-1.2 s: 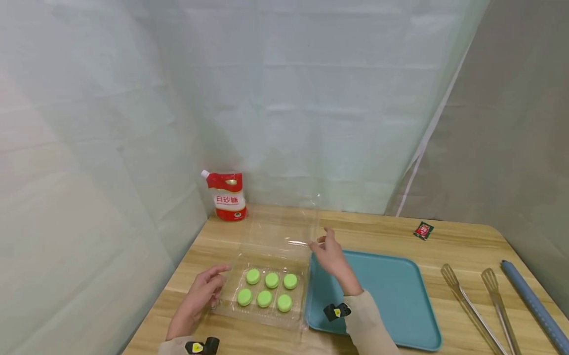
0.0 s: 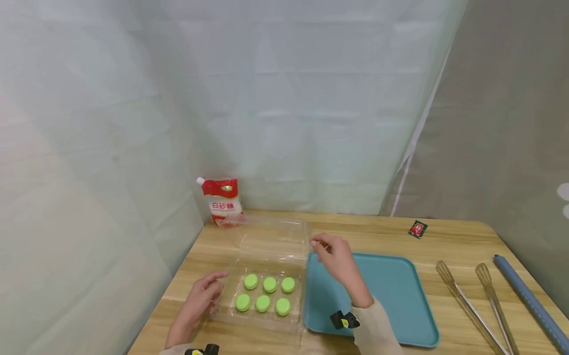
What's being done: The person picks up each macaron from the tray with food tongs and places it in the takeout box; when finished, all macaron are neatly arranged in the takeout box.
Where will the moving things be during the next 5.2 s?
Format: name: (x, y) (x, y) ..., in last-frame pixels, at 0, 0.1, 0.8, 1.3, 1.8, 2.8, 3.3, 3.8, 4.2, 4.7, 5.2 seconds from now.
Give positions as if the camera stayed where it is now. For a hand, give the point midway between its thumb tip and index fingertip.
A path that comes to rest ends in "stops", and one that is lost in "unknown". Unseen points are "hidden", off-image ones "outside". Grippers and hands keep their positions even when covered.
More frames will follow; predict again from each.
left hand: (214, 281) (214, 281) (214, 279) (214, 282) (204, 279) (204, 300) stops
right hand: (301, 242) (301, 244) (299, 268) (297, 290) (295, 302) (293, 320) (291, 320) stops

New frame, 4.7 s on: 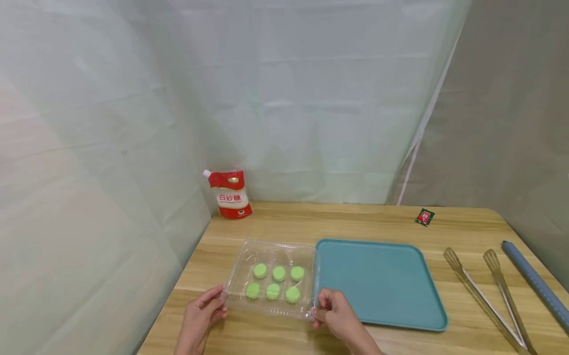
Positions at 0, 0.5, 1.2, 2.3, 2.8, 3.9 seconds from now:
left hand: (215, 293) (217, 292) (217, 290) (220, 282) stops
right hand: (308, 313) (304, 313) (304, 315) (308, 294) (307, 299) (303, 306)

